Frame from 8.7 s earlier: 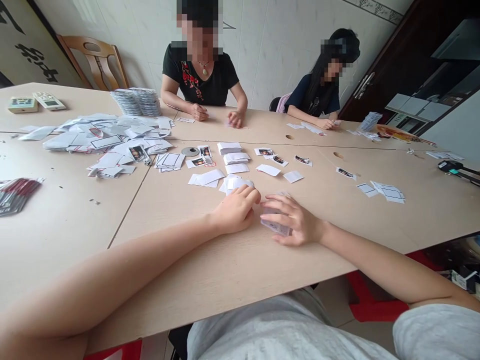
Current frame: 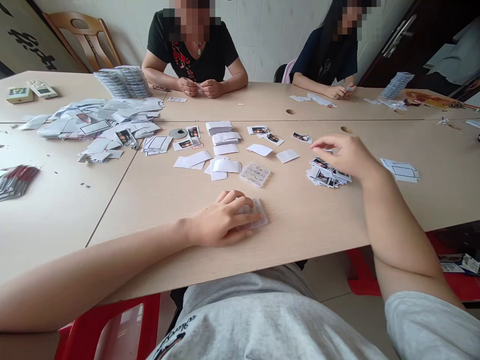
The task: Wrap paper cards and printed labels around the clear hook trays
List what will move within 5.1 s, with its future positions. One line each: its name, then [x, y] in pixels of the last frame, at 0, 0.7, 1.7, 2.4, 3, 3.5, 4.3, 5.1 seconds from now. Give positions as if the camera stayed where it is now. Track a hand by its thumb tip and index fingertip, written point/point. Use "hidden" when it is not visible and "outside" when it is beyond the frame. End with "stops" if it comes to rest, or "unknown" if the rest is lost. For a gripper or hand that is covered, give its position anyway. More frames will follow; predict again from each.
black printed sticker label: hidden hidden [274, 169] [248, 196] [245, 192] [245, 199] [244, 198] [235, 183]
white label backing paper: hidden hidden hidden hidden hidden [251, 204] [254, 197] [258, 180]
left hand: [248, 232]/[262, 218] [248, 233]/[262, 215] [247, 229]/[260, 211] [249, 211]/[245, 193] [247, 208]/[245, 190] [247, 216]/[244, 209] [240, 203]/[241, 203] [232, 180]/[228, 188]
right hand: [316, 154]/[310, 153] [339, 177]/[336, 159] [279, 187]/[271, 153] [256, 218]/[249, 172] [255, 207]/[258, 193] [251, 215]/[253, 210] [257, 199]/[258, 197] [265, 179]/[267, 177]

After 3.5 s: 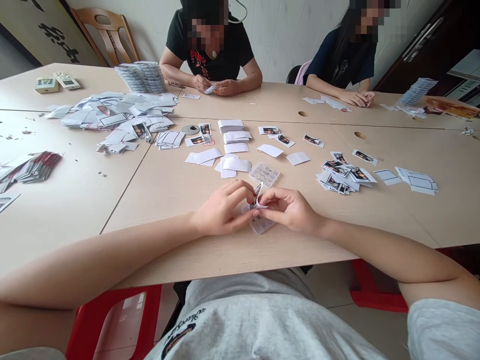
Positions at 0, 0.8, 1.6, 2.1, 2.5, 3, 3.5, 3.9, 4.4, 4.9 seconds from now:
black printed sticker label: [255, 198] [253, 197] [245, 181] [242, 178] [243, 176] [244, 175] [244, 174] [244, 174] [242, 174] [239, 175]
white label backing paper: [260, 203] [264, 196] [268, 180] [268, 179] [270, 175] [271, 173] [272, 172] [272, 171] [272, 170] [279, 165]
left hand: [256, 214]/[253, 208] [249, 202]/[251, 201] [243, 178]/[237, 186] [238, 175]/[234, 179] [236, 176]/[234, 179] stops
right hand: [260, 214]/[262, 209] [267, 199]/[268, 196] [276, 179]/[277, 178] [278, 177]/[279, 176] [279, 175]/[282, 175] [280, 173]/[285, 173] [281, 173]/[285, 173] [282, 173]/[286, 172] [282, 173]/[286, 172] [289, 166]/[293, 166]

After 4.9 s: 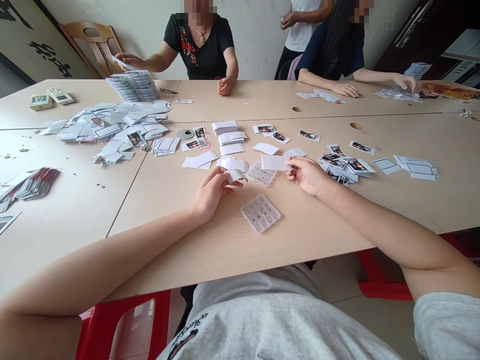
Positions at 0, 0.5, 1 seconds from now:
black printed sticker label: [235, 176] [235, 178] [240, 188]
white label backing paper: [275, 163] [293, 154] [297, 154]
left hand: [230, 175]/[230, 178] [232, 176]/[232, 179] [243, 188]/[238, 193]
right hand: [286, 163]/[290, 162] [305, 148]/[313, 136] [256, 207]/[242, 187]

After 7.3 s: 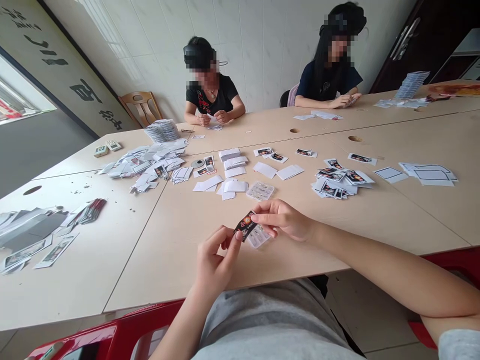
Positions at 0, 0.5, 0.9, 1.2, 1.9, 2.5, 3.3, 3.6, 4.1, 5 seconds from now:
clear plastic hook tray: [257, 233] [257, 233] [259, 230] [256, 231] [245, 235] [248, 232] [251, 233] stops
black printed sticker label: [246, 225] [250, 226] [252, 218] [266, 206] [254, 221] [249, 222] [252, 226] stops
left hand: [240, 235]/[236, 249] [244, 236]/[236, 251] [254, 237]/[243, 230] [259, 243]/[246, 223] [255, 234]/[241, 233] [242, 229]/[240, 235] [245, 228]/[242, 239] stops
right hand: [253, 221]/[249, 226] [257, 219]/[260, 224] [261, 211]/[265, 217] [264, 202]/[267, 204] [253, 219]/[258, 222] [255, 216]/[260, 221] [256, 219]/[268, 227] [258, 219]/[268, 226] [256, 220]/[269, 227] [257, 221]/[271, 229]

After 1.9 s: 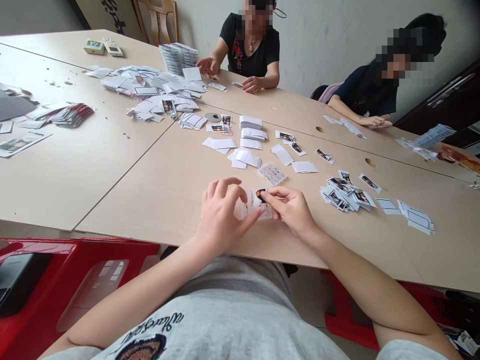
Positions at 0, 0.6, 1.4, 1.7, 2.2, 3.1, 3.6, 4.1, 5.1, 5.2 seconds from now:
black printed sticker label: [260, 196] [257, 195] [258, 200] [259, 200] [258, 201] [258, 201] [257, 201] [254, 202] [242, 206] [241, 205]
left hand: [259, 209]/[245, 203] [248, 199]/[243, 204] [251, 199]/[244, 208] [250, 200]/[244, 208] [248, 201]/[244, 208] [248, 202]/[244, 209] [246, 202]/[243, 210] [244, 202]/[239, 210] [247, 202]/[237, 214] [246, 200]/[235, 216]
right hand: [263, 194]/[263, 199] [266, 192]/[266, 199] [266, 195]/[273, 207] [267, 196]/[273, 206] [265, 196]/[274, 207] [265, 197]/[275, 209] [264, 198]/[274, 210] [263, 198]/[269, 209] [257, 198]/[278, 212] [254, 199]/[277, 212]

